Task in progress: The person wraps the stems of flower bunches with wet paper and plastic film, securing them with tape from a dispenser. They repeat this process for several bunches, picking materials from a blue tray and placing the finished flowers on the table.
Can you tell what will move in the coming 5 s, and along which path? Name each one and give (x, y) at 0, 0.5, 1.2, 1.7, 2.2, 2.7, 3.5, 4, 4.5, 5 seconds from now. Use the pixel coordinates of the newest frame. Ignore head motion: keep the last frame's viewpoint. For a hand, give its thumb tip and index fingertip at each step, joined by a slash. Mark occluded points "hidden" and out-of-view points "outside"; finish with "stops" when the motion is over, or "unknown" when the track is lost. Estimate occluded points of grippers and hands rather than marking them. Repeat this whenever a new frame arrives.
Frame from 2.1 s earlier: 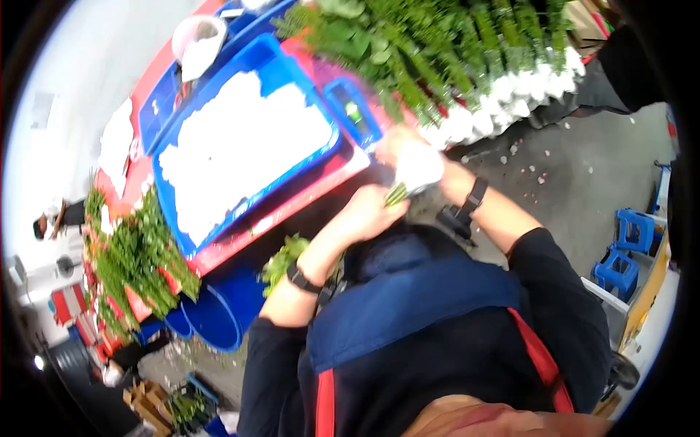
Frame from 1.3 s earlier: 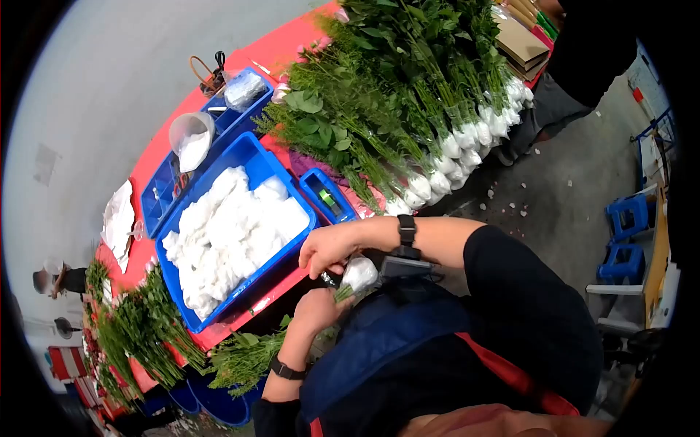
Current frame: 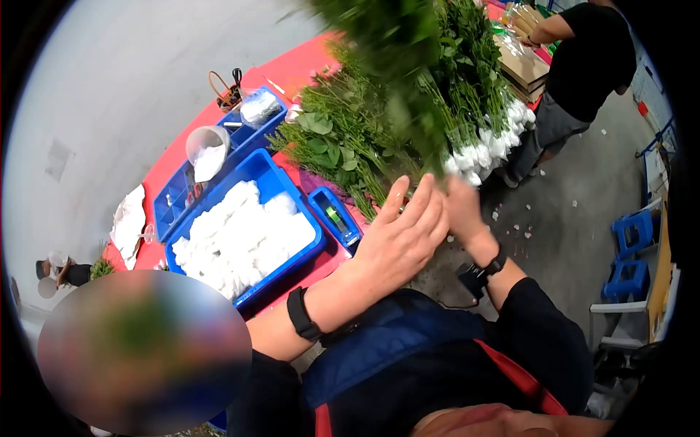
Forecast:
leafy flower bunch: (399, 76) (419, 77) hidden hidden hidden hidden hidden hidden hidden hidden
pale pink rose bunch: hidden hidden (164, 313) (158, 304) (132, 343) (182, 357) (227, 327) (222, 338) (226, 334) (232, 317)
white wet paper piece: hidden hidden hidden hidden hidden (237, 248) (275, 238) (231, 246) (227, 264) (215, 256)
left hand: (423, 236)/(433, 213) (268, 296)/(260, 285) (180, 329)/(177, 328) (167, 313)/(167, 316) (135, 337)/(143, 335) (227, 344)/(222, 338) (239, 291)/(240, 297) (232, 303)/(233, 309) (235, 292)/(235, 299) (238, 271)/(239, 274)
right hand: (432, 188)/(439, 186) (467, 127)/(473, 124) (253, 230)/(248, 219) (214, 285)/(208, 281) (184, 354)/(192, 348) (211, 330)/(222, 330) (295, 234)/(297, 223) (255, 240)/(254, 231) (260, 270)/(257, 263) (243, 250)/(245, 253)

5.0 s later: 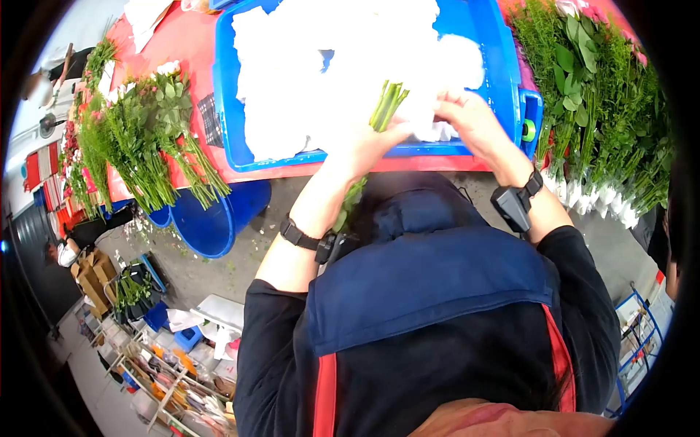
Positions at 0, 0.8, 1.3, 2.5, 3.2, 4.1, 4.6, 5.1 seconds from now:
pale pink rose bunch: (353, 197) (367, 194) (372, 196) (299, 182) (304, 205) (263, 206) (260, 222) (323, 234)
white wet paper piece: (421, 109) (455, 100) (420, 97) (297, 89) (302, 116) (242, 137) (229, 125) (365, 157)
clear plastic film: hidden hidden hidden (362, 90) (377, 71) (288, 133) (279, 139) (361, 147)
left hand: (403, 128)/(395, 130) (428, 138)/(409, 146) (397, 107)/(410, 121) (300, 95)/(311, 97) (310, 123)/(319, 126) (270, 121)/(270, 111) (269, 148)/(276, 150) (367, 179)/(367, 143)
right hand: (433, 104)/(425, 105) (467, 73)/(456, 67) (406, 106)/(388, 84) (366, 87)/(379, 79) (389, 62)/(386, 59) (301, 171)/(303, 155) (271, 198)/(276, 184) (365, 178)/(372, 175)

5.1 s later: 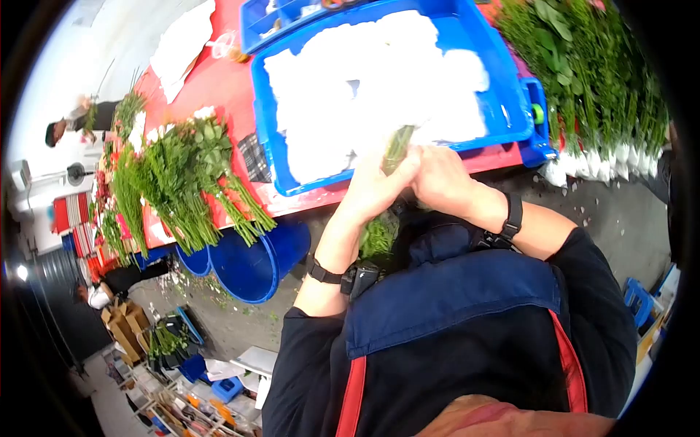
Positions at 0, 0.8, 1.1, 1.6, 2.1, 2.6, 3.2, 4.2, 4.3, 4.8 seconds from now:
pale pink rose bunch: (381, 224) (518, 219) (552, 229) (496, 217) (499, 245) (459, 252) (526, 101) hidden hidden hidden
white wet paper piece: (413, 115) (574, 167) (597, 181) (557, 155) (563, 192) (537, 153) hidden hidden hidden hidden
clear plastic film: (402, 140) (566, 173) (590, 189) (551, 162) (555, 200) (529, 166) hidden hidden hidden hidden
left hand: (414, 161)/(407, 137) (558, 195)/(546, 196) (585, 208)/(573, 211) (548, 185)/(537, 180) (550, 219)/(535, 218) (525, 200)/(512, 203) (616, 193)/(626, 171) (506, 211)/(513, 184) (491, 207)/(493, 183) (254, 209)/(254, 208)
right hand: (410, 169)/(415, 167) (572, 203)/(570, 199) (578, 178)/(581, 160) (558, 201)/(556, 205) (566, 182)/(548, 172) (543, 204)/(540, 209) (601, 191)/(605, 181) unknown

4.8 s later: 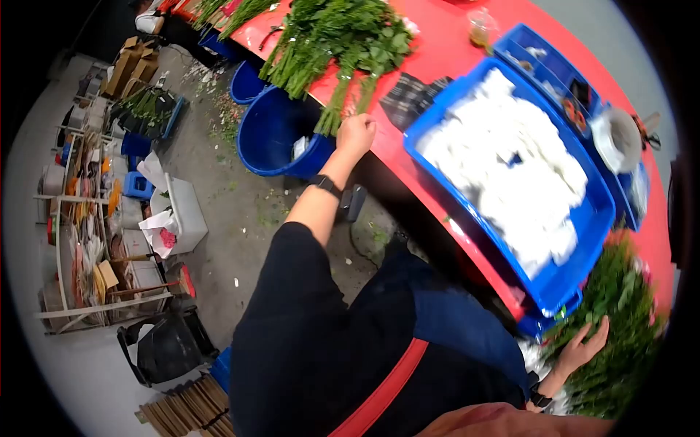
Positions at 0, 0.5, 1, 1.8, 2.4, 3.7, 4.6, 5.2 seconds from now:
pink and white rose bunch: (374, 74) (374, 56) (435, 39) (460, 221) (517, 255) (483, 245) (452, 216) (457, 211)
white wet paper piece: hidden hidden hidden (534, 248) (565, 249) (550, 205) (520, 171) (530, 171)
clear plastic film: hidden hidden hidden hidden hidden hidden (606, 138) (529, 183)
left hand: (375, 124)/(373, 123) (387, 87)/(385, 91) (443, 86)/(448, 82) (479, 222)/(466, 216) (534, 246)/(519, 246) (538, 209)/(530, 224) (512, 175)/(512, 181) (514, 180)/(512, 187)
right hand: (594, 327)/(607, 319) (522, 208)/(525, 191) (423, 137)/(423, 146) (531, 251)/(534, 250) (582, 252)/(578, 243) (541, 199)/(530, 192) (607, 158)/(609, 156) (534, 188)/(534, 183)

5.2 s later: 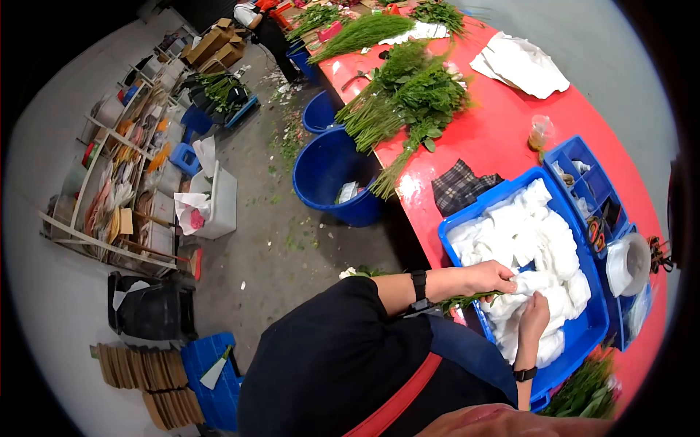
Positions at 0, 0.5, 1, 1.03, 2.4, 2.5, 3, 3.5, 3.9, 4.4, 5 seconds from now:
pink and white rose bunch: (459, 300) (449, 297) (430, 285) (429, 284) (440, 313) (447, 339) (457, 392) outside (459, 436) (448, 398) (428, 407)
white wet paper piece: (532, 283) (524, 282) (506, 271) (505, 269) (530, 296) (530, 324) (507, 417) outside outside (485, 432) (477, 429)
clear plastic film: (533, 291) (515, 291) (499, 280) (499, 279) (508, 304) (512, 327) (500, 412) outside outside (482, 428) (471, 426)
left hand: (516, 287)/(513, 293) (507, 285)/(501, 292) (493, 275)/(487, 281) (492, 274)/(485, 279) (491, 312)/(493, 309) (494, 339)/(500, 331) (485, 415)/(483, 406) outside outside (466, 420)/(469, 411) (453, 427)/(446, 415)
right hand: (535, 296)/(537, 292) (513, 298)/(513, 297) (499, 287)/(499, 290) (500, 287)/(499, 289) (501, 320)/(496, 315) (501, 338)/(497, 333) (492, 428)/(494, 426) outside outside outside (463, 422)/(470, 414)

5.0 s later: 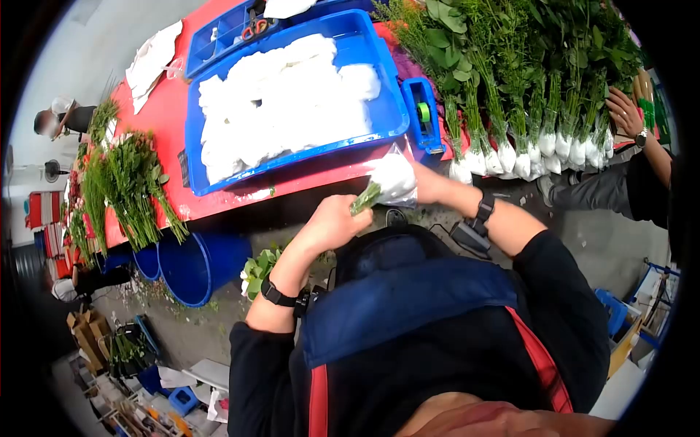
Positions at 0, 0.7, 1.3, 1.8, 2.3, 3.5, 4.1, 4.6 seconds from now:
pink and white rose bunch: (287, 251) (369, 47) (451, 47) (395, 44) stops
green-stemmed flower bunch: hidden hidden (107, 206) (118, 203) (104, 205) (194, 165) (217, 135) (192, 129)
white wet paper piece: hidden hidden hidden hidden hidden (314, 129) (309, 110) (260, 107)
left hand: (370, 214)/(356, 221) (460, 163)/(461, 151) (240, 193)/(235, 181) (132, 206)/(127, 209) (114, 198)/(119, 202) (268, 159)/(265, 170) (273, 130)/(269, 134) (272, 134)/(268, 143)
right hand: (386, 198)/(376, 187) (455, 171)/(457, 164) (462, 142)/(472, 131) (317, 101)/(316, 88) (161, 195)/(159, 183) (324, 129)/(328, 125) (324, 97)/(319, 100) (270, 103)/(265, 90)

